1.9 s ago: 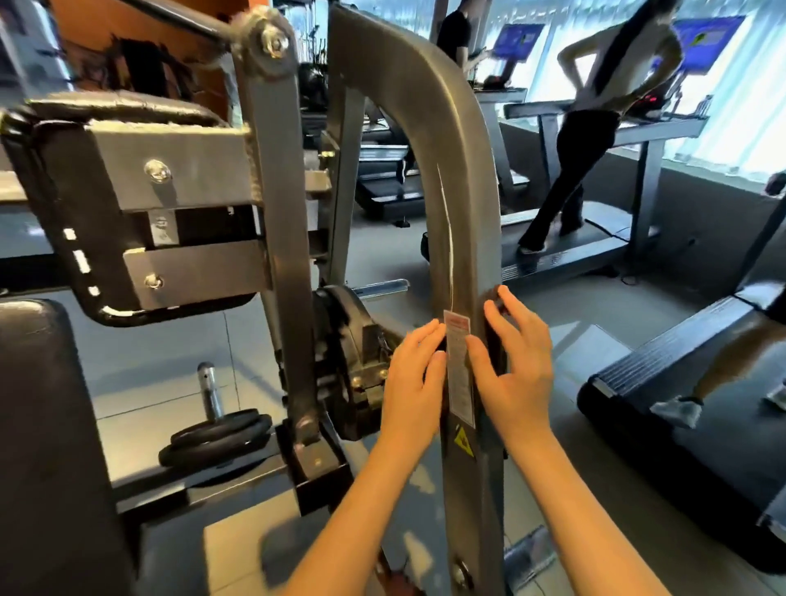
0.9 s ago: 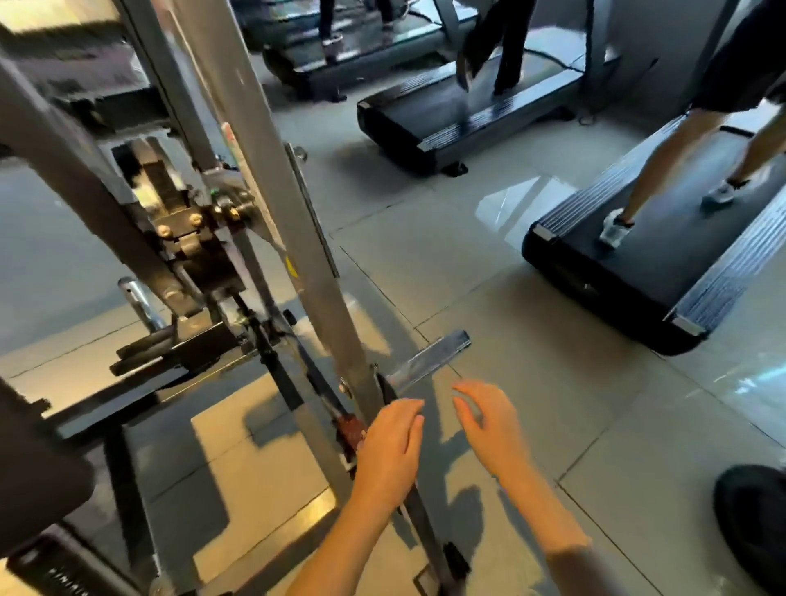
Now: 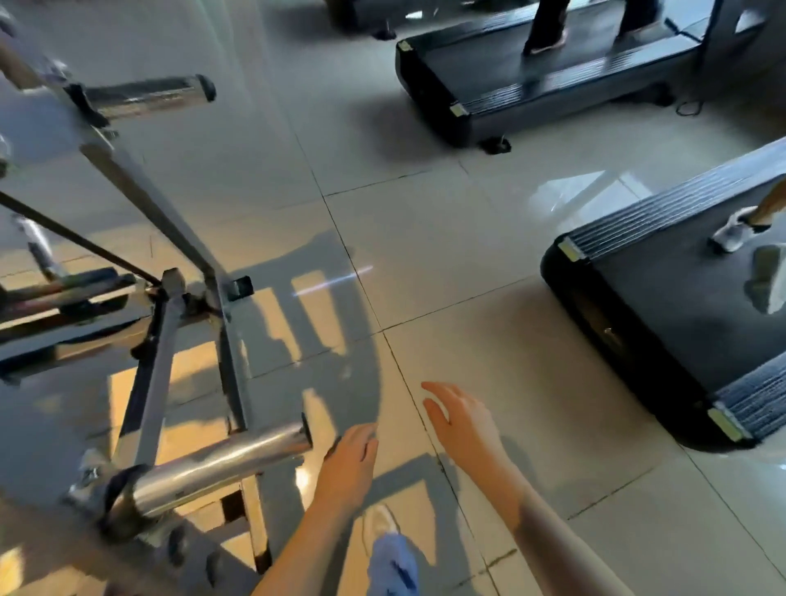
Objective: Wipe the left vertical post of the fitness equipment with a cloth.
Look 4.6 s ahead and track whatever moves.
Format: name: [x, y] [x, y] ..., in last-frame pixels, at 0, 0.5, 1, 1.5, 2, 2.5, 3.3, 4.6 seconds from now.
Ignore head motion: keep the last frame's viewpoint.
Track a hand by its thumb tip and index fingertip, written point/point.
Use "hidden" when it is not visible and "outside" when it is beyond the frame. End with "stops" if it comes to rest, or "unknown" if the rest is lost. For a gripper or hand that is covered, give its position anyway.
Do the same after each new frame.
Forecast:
reddish-brown cloth: [247, 449] [247, 449] [254, 448] [257, 453] [310, 454] outside outside outside
left hand: [374, 438]/[375, 426] [306, 434]/[297, 431] [252, 453]/[237, 452] [254, 457]/[241, 450] [299, 462]/[295, 456] outside/[313, 588] outside outside
right hand: [427, 396]/[422, 377] [361, 398]/[354, 394] [323, 432]/[317, 431] [321, 425]/[313, 420] [347, 430]/[336, 420] [358, 542]/[341, 521] outside outside

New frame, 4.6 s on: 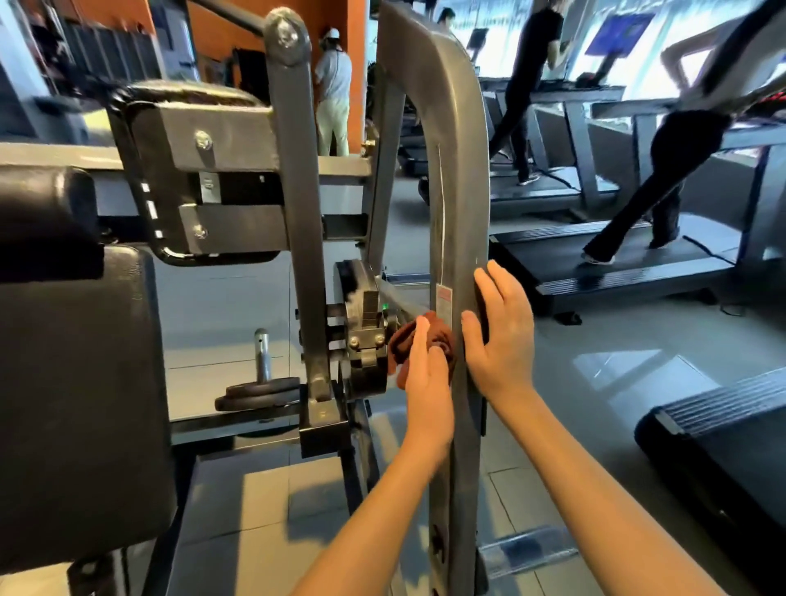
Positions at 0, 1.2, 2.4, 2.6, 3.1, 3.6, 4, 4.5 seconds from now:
reddish-brown cloth: [420, 347] [425, 267] [423, 217] [421, 222] [428, 212] [422, 217] [422, 228] [421, 244]
left hand: [437, 341]/[423, 313] [442, 281]/[440, 253] [449, 227]/[435, 200] [431, 216]/[438, 205] [438, 212]/[439, 185] [440, 233]/[433, 201] [442, 248]/[439, 215] [444, 259]/[441, 228]
right hand: [469, 306]/[480, 268] [473, 275]/[479, 238] [476, 220]/[483, 185] stops

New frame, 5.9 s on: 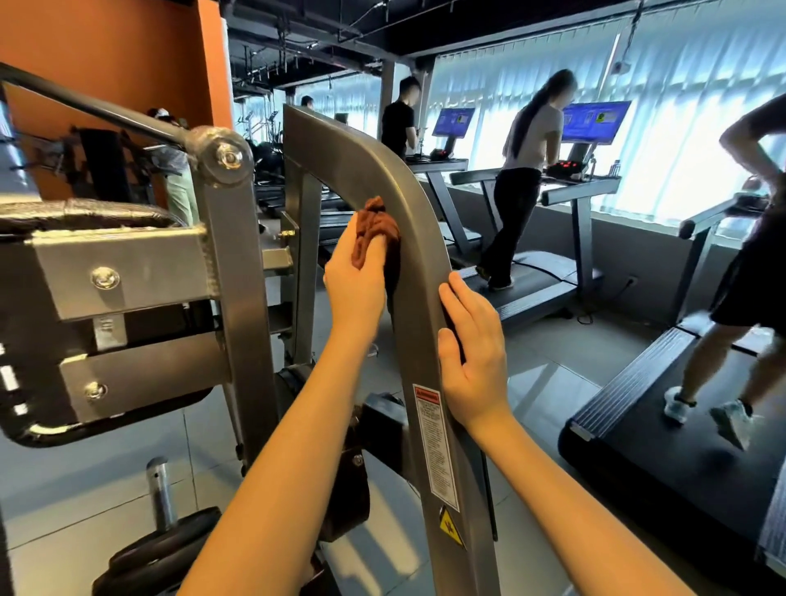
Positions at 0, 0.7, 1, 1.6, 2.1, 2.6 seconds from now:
reddish-brown cloth: [375, 230] [390, 255] [405, 312] [409, 383] hidden hidden
left hand: [379, 234]/[372, 207] [395, 263]/[398, 247] [409, 320]/[404, 285] [415, 391]/[418, 364] unknown
right hand: [445, 322]/[445, 282] [447, 321]/[447, 279] [448, 321]/[448, 280] [446, 354]/[441, 324] outside unknown

